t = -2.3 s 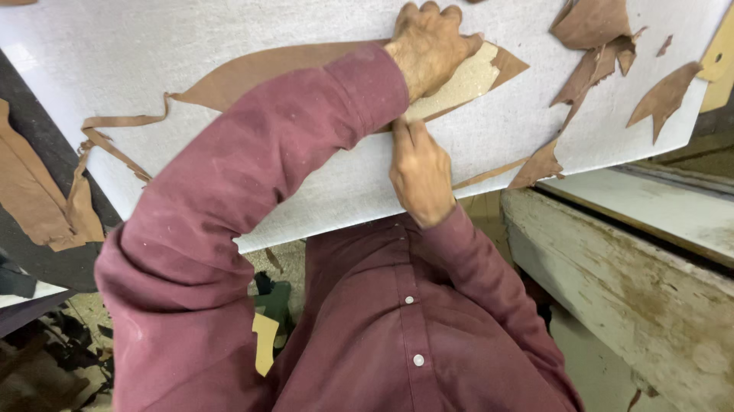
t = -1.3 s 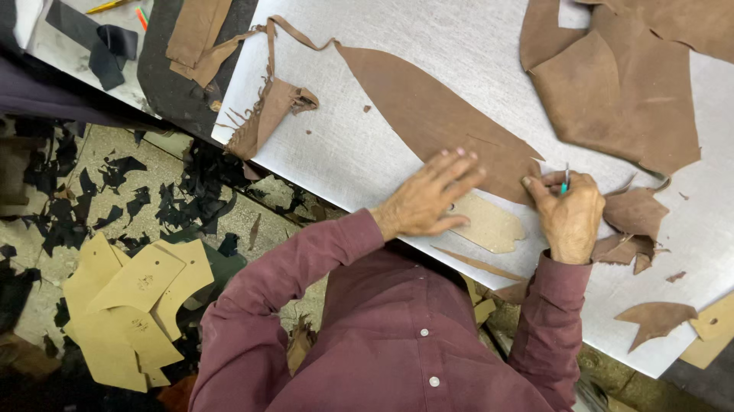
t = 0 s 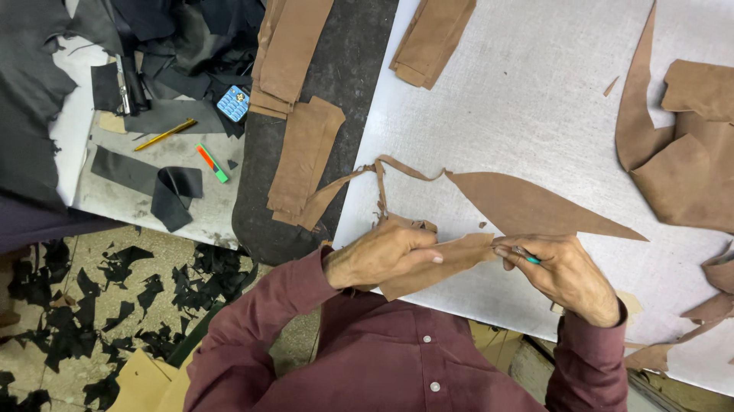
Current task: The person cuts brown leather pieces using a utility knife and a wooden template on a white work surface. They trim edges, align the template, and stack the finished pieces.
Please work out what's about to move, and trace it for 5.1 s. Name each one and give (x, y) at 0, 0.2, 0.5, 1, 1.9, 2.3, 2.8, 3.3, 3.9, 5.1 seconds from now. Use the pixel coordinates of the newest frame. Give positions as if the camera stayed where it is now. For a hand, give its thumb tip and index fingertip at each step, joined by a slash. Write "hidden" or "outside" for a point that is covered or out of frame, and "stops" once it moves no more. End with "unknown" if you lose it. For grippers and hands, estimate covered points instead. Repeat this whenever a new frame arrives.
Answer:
teal utility knife: (528, 256) (528, 214) (547, 124) (487, 132) (530, 199) (488, 227) (486, 226) (489, 224) (491, 224) (547, 294)
tag-shaped brown leather cutout: (442, 262) (440, 221) (446, 134) (448, 135) (429, 137) (429, 137) (428, 147) (427, 156) hidden hidden
stack of brown leather cutouts: (434, 40) (434, 40) (434, 40) (434, 40) (434, 40) (431, 54) (468, 110) (438, 135) (455, 27) (391, 56)
left hand: (439, 258)/(411, 262) (451, 214)/(422, 219) (446, 137)/(420, 138) (444, 139)/(418, 141) (425, 89)/(401, 77) (425, 53)/(408, 31) (441, 137)/(441, 83) (411, 148)/(408, 125) (430, 44)/(442, 6) (444, 256)/(451, 197)
right hand: (506, 259)/(497, 246) (502, 213)/(498, 203) (539, 130)/(552, 100) (497, 147)/(497, 133) (502, 182)/(523, 170) (478, 218)/(495, 207) (478, 214)/(492, 204) (479, 213)/(494, 204) (480, 213)/(495, 204) (533, 272)/(575, 259)

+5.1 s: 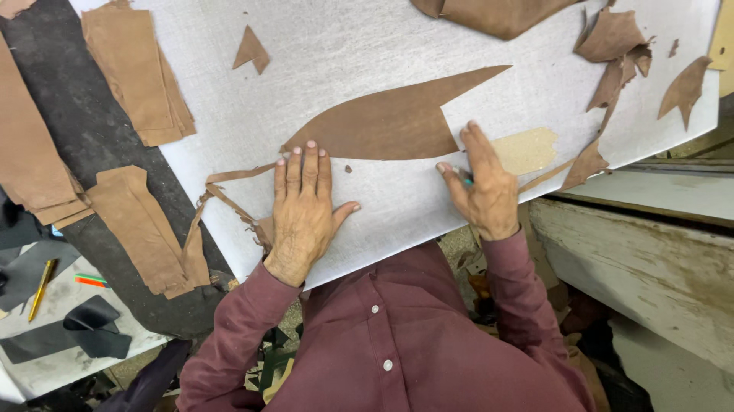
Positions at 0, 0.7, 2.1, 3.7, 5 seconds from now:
teal utility knife: (463, 176) (456, 241) (441, 205) (405, 240) (508, 185)
ragged brown leather scrap: (262, 229) (256, 237) (320, 225) (253, 186) (401, 196)
left hand: (359, 208)/(322, 153) (331, 227)/(309, 193) (325, 263)/(314, 265) (162, 60)/(178, 60) (313, 244)/(294, 241)
right hand: (440, 165)/(465, 128) (442, 241)/(430, 242) (426, 195)/(429, 175) (386, 249)/(382, 239) (491, 173)/(503, 154)

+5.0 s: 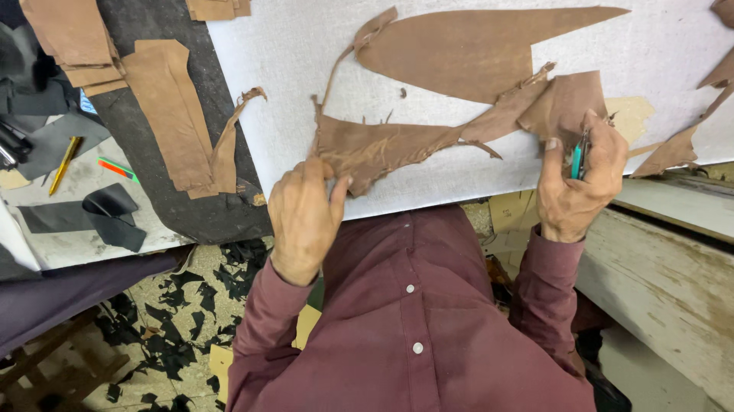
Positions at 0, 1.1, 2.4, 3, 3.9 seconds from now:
teal utility knife: (578, 158) (522, 166) (351, 169) (497, 180) (369, 161)
ragged brown leather scrap: (482, 128) (497, 127) (501, 125) (506, 129) (497, 128)
left hand: (347, 178)/(328, 171) (439, 214)/(413, 139) (333, 160)/(341, 135) (329, 157)/(337, 138) (348, 151)/(352, 124)
right hand: (561, 141)/(585, 120) (509, 164)/(523, 145) (375, 184)/(362, 160) (502, 187)/(508, 177) (382, 173)/(366, 157)

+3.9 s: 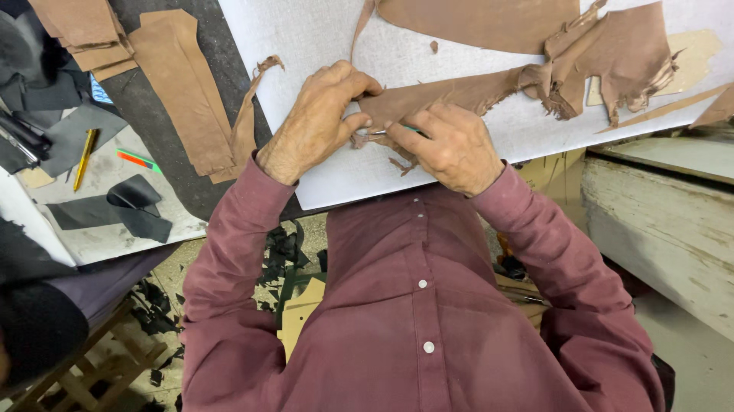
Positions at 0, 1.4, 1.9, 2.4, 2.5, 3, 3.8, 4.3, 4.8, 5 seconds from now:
teal utility knife: (396, 130) (495, 154) (497, 153) (497, 99) (522, 75) (581, 67) (349, 37) (367, 44) (445, 115) (448, 110)
leaf-shaped brown leather piece: (482, 21) (482, 21) (482, 21) (482, 21) (482, 21) (523, 26) (511, 55) stops
ragged brown leather scrap: (539, 80) (571, 70) (606, 72) stops
frayed brown leather strip: (430, 98) (455, 98) (419, 83) (449, 90) (459, 84) (487, 74) outside outside outside outside
left hand: (371, 122)/(374, 91) (420, 118)/(449, 72) (419, 85)/(413, 47) (419, 149)/(403, 153) (411, 150)/(402, 153) (397, 145)/(401, 138) (323, 55)/(317, 61) (311, 57)/(302, 61) outside outside
right hand: (410, 142)/(392, 126) (498, 172)/(505, 156) (463, 149)/(490, 99) (474, 71)/(479, 73) (498, 43)/(503, 42) (573, 37)/(589, 19) (368, 58)/(359, 32) (400, 64)/(377, 33) (422, 113)/(440, 94) (428, 104)/(444, 86)

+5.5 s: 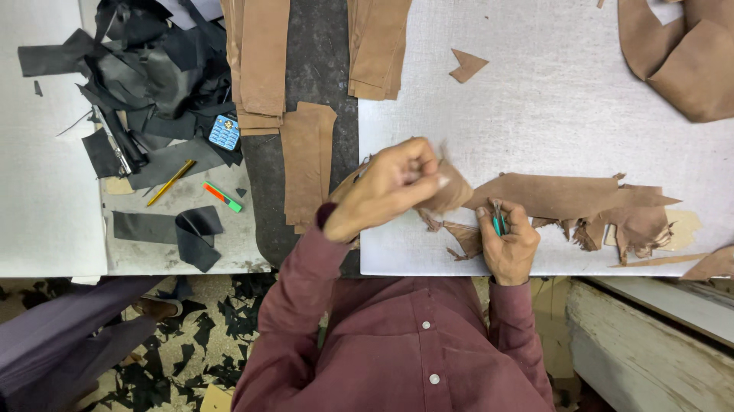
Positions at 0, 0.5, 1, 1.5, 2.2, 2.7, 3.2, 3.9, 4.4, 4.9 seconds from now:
teal utility knife: (498, 220) (499, 219) (493, 230) (476, 285) (578, 271) (552, 248) (555, 254) (576, 255) (591, 217) (530, 212)
frayed brown leather strip: (445, 189) (343, 31) (331, 46) stops
left hand: (440, 182)/(427, 181) (336, 38)/(337, 1) (363, 173)/(358, 147) (448, 267)/(452, 253) (533, 267)/(518, 268) (456, 57)/outside unknown
right hand: (482, 209)/(494, 202) (486, 207)/(496, 203) (482, 215)/(490, 214) (466, 283)/(449, 279) (556, 262)/(563, 259) (533, 235)/(541, 236) (538, 235)/(545, 241) (557, 240)/(551, 237) (574, 229)/(542, 215) (531, 207)/(495, 202)

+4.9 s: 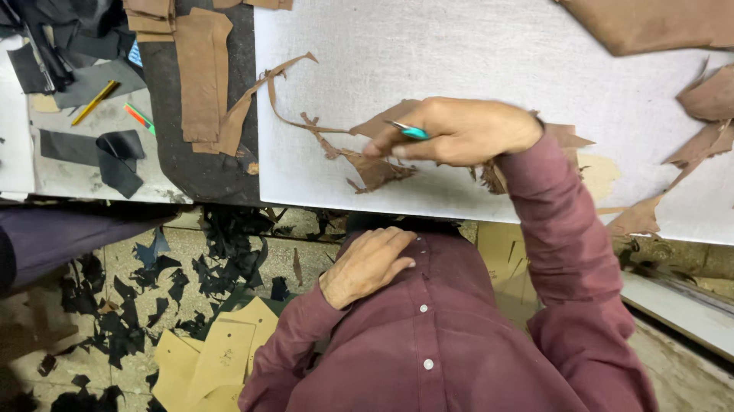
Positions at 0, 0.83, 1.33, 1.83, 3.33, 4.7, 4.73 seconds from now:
teal utility knife: (411, 132) (489, 173) (501, 169) (534, 186) (594, 115) (414, 209) (421, 206)
leaf-shaped brown leather piece: (390, 118) (466, 131) (455, 129) (452, 147) (464, 49) (422, 59) (424, 58)
left hand: (410, 265)/(411, 236) (445, 147)/(446, 138) unknown
right hand: (412, 125)/(375, 118) (477, 159)/(486, 133) (490, 154)/(493, 136) (516, 153)/(526, 150) (575, 82)/(628, 46) (392, 212)/(383, 209) (398, 211)/(389, 205)

